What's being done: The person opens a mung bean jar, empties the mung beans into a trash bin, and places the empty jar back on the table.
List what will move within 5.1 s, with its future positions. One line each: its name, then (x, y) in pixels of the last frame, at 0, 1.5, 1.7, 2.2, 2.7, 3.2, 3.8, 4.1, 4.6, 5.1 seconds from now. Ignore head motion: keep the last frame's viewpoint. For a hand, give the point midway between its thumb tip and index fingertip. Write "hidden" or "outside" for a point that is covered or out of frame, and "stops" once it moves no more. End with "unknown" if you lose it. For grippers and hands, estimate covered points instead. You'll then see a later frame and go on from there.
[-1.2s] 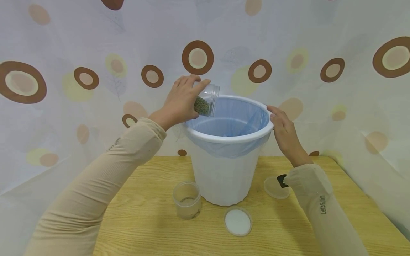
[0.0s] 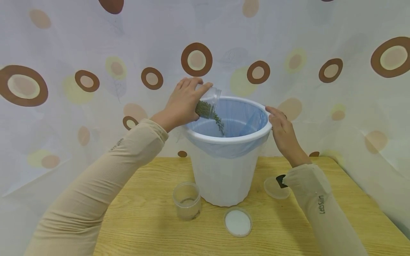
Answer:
clear plastic jar: (205, 101) (210, 100) (212, 99) (214, 100) (215, 99) (215, 100) (216, 101) stops
left hand: (210, 102) (214, 100) (215, 100) (216, 98) (216, 98) (216, 98) (217, 98) stops

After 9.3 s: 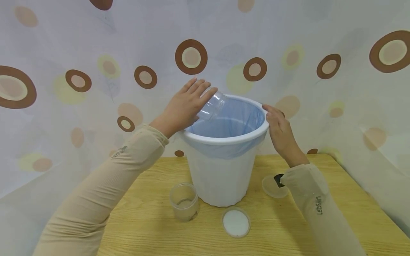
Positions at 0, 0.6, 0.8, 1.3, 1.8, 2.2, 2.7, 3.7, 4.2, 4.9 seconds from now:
clear plastic jar: (209, 103) (208, 101) (208, 98) (208, 94) (206, 94) (204, 91) (203, 92) (199, 103) (196, 115) (205, 136)
left hand: (212, 105) (211, 102) (209, 100) (208, 98) (207, 98) (206, 96) (206, 96) (202, 106) (200, 118) (208, 141)

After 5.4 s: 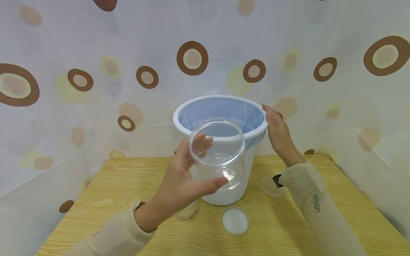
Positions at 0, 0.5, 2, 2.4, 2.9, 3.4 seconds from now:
clear plastic jar: (218, 154) (239, 182) (257, 194) (262, 193) (265, 195) (265, 199)
left hand: (220, 158) (240, 182) (259, 189) (264, 189) (267, 190) (266, 195)
right hand: (268, 110) (268, 109) (280, 129) (282, 131) (285, 135) unknown

